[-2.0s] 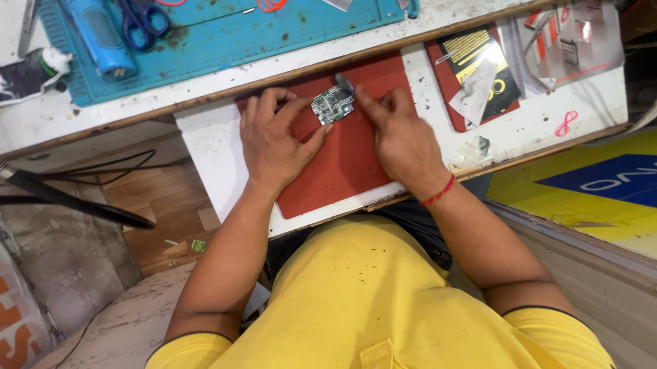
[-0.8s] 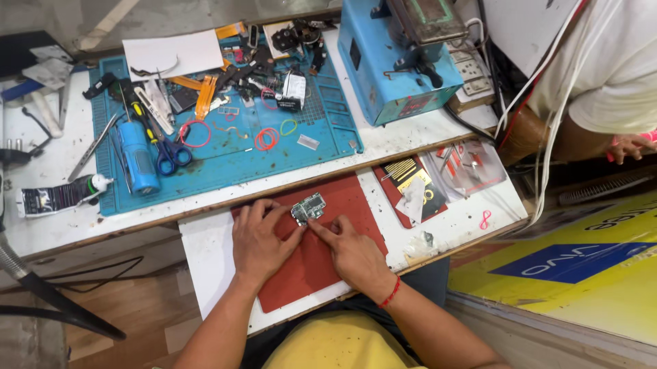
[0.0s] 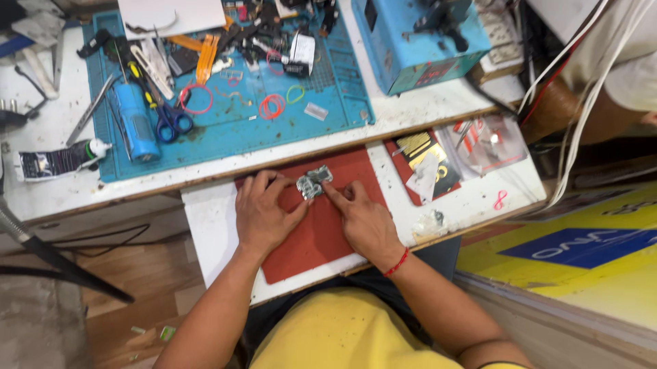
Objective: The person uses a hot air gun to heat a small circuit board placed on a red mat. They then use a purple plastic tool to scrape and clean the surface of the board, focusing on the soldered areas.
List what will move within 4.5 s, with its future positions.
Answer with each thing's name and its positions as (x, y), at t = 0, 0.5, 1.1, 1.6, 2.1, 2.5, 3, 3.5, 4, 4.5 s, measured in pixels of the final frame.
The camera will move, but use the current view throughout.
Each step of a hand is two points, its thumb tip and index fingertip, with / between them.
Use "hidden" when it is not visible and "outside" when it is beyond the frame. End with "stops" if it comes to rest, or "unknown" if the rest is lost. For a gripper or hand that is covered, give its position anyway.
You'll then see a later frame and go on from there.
purple-handled toothbrush: (322, 183) (326, 174) (330, 170) (327, 184) (309, 189) (325, 171) (330, 173) (334, 169) (323, 176) (322, 178)
right hand: (346, 209)/(322, 183) (344, 205)/(324, 185) (345, 200)/(327, 177) (349, 204)/(329, 180) (341, 206)/(319, 183) (344, 201)/(322, 178) (350, 205)/(326, 183) (351, 196)/(333, 173) (345, 198)/(328, 176) (344, 202)/(322, 179)

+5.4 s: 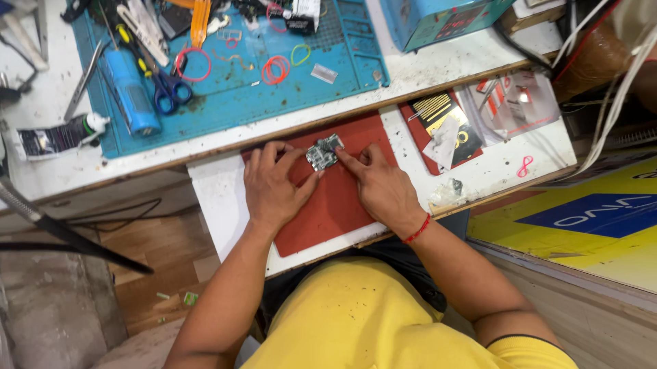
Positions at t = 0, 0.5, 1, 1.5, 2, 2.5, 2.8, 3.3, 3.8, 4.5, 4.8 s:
purple-handled toothbrush: (335, 151) (341, 148) (335, 173) (338, 152) (344, 150) (340, 139) (326, 160) (321, 168) (318, 153) (333, 173) (314, 177)
left hand: (318, 176)/(304, 152) (319, 177)/(305, 154) (318, 178)/(303, 156) (319, 178)/(304, 157) (319, 178)/(303, 157) (321, 177)/(304, 156) (319, 177)/(302, 157) (319, 178)/(301, 156) (322, 177)/(300, 143) (336, 185)/(331, 172) (314, 178)/(321, 184)
right hand: (360, 180)/(334, 156) (365, 179)/(340, 154) (363, 193)/(340, 170) (361, 181)/(337, 160) (367, 184)/(343, 160) (363, 171)/(339, 150) (358, 177)/(331, 155) (356, 180)/(328, 162) (354, 175)/(328, 153) (343, 198)/(334, 167) (343, 173)/(335, 147)

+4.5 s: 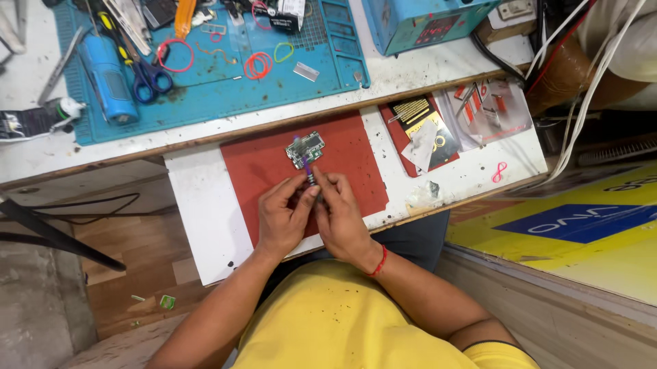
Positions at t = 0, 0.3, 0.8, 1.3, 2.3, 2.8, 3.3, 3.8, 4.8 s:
small green circuit board: (305, 150) (310, 151) (310, 158) (306, 157) (291, 163) (289, 166) (289, 173) (292, 170) (293, 167)
purple-handled toothbrush: (310, 176) (292, 181) (291, 177) (288, 178) (278, 173) (286, 174) (273, 175) (298, 197) (315, 191)
left hand: (313, 188)/(308, 175) (292, 181)/(299, 187) (285, 189)/(288, 178) (279, 204)/(285, 181) (269, 208)/(283, 184) (269, 204)/(286, 178) (275, 196)/(273, 175) (297, 203)/(291, 195) (297, 189)/(270, 148)
right hand: (321, 201)/(311, 170) (320, 176)/(312, 150) (314, 173)/(316, 133) (316, 172)/(316, 138) (311, 169)/(307, 147) (310, 165)/(304, 144) (310, 178)/(308, 156) (312, 217)/(308, 203) (350, 208)/(325, 183)

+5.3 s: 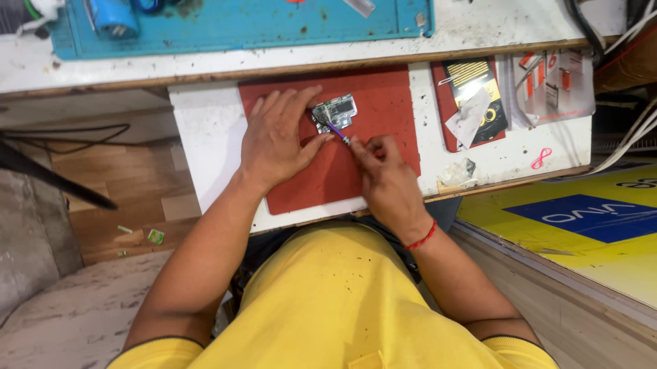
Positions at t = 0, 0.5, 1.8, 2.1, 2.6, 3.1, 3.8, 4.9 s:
purple-handled toothbrush: (346, 140) (364, 123) (357, 134) (356, 120) (349, 131) (337, 135) (342, 137) (350, 113)
right hand: (370, 157)/(358, 135) (383, 156)/(366, 128) (383, 165)/(363, 130) (376, 150)/(364, 121) (382, 161)/(358, 124) (374, 156)/(352, 125) (377, 160)/(354, 130) (373, 148)/(349, 121)

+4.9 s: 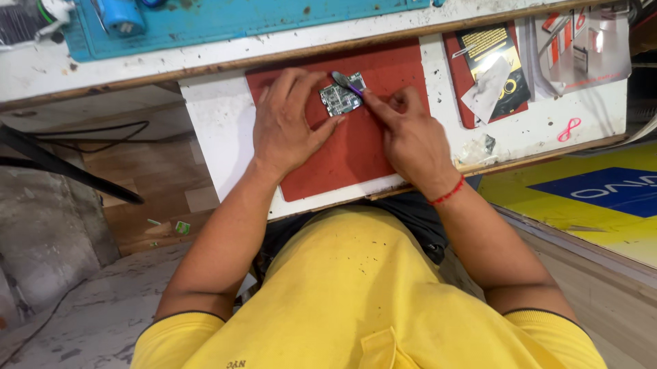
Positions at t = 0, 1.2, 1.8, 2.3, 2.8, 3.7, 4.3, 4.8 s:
purple-handled toothbrush: (359, 93) (373, 91) (364, 113) (364, 89) (361, 117) (369, 94) (360, 97) (359, 100)
right hand: (385, 129)/(359, 103) (394, 135)/(370, 105) (400, 137)/(371, 104) (394, 126)/(365, 98) (395, 150)/(370, 112) (403, 132)/(380, 95) (386, 130)/(363, 100) (387, 134)/(364, 102)

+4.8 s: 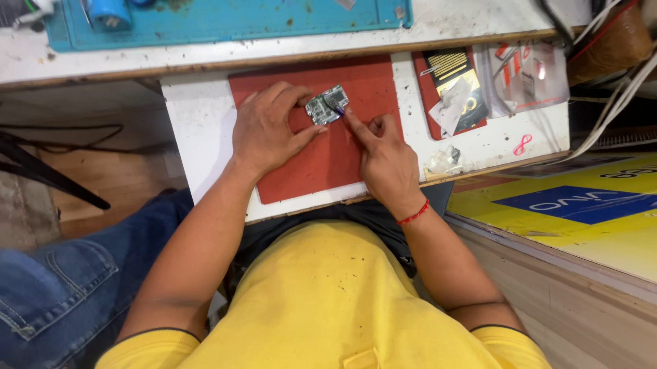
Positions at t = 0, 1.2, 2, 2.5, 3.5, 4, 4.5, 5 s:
purple-handled toothbrush: (342, 111) (346, 114) (338, 127) (330, 117) (351, 107) (351, 103) (338, 107) (341, 105)

